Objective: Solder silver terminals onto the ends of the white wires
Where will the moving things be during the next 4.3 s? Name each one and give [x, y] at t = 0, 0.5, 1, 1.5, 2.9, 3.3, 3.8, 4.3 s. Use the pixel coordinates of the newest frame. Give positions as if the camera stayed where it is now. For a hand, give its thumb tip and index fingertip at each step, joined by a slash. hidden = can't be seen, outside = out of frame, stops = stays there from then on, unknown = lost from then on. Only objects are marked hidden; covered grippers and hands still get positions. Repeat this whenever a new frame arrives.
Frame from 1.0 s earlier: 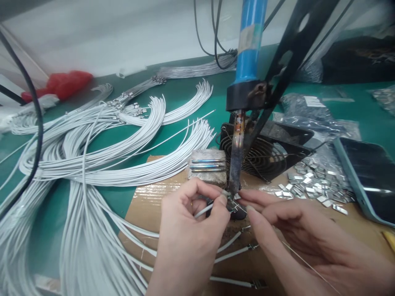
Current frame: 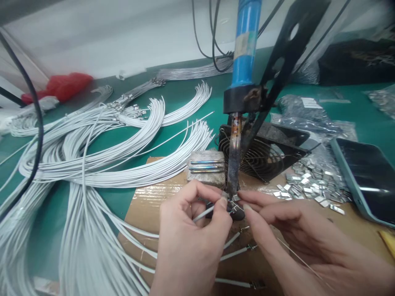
right hand: [248, 212]/[252, 228] [248, 212]/[253, 228] [248, 212]/[248, 225] [243, 215]/[247, 224] [247, 213]/[250, 219] [246, 216]/[248, 220] [247, 214]/[248, 219] [246, 217]/[249, 216]

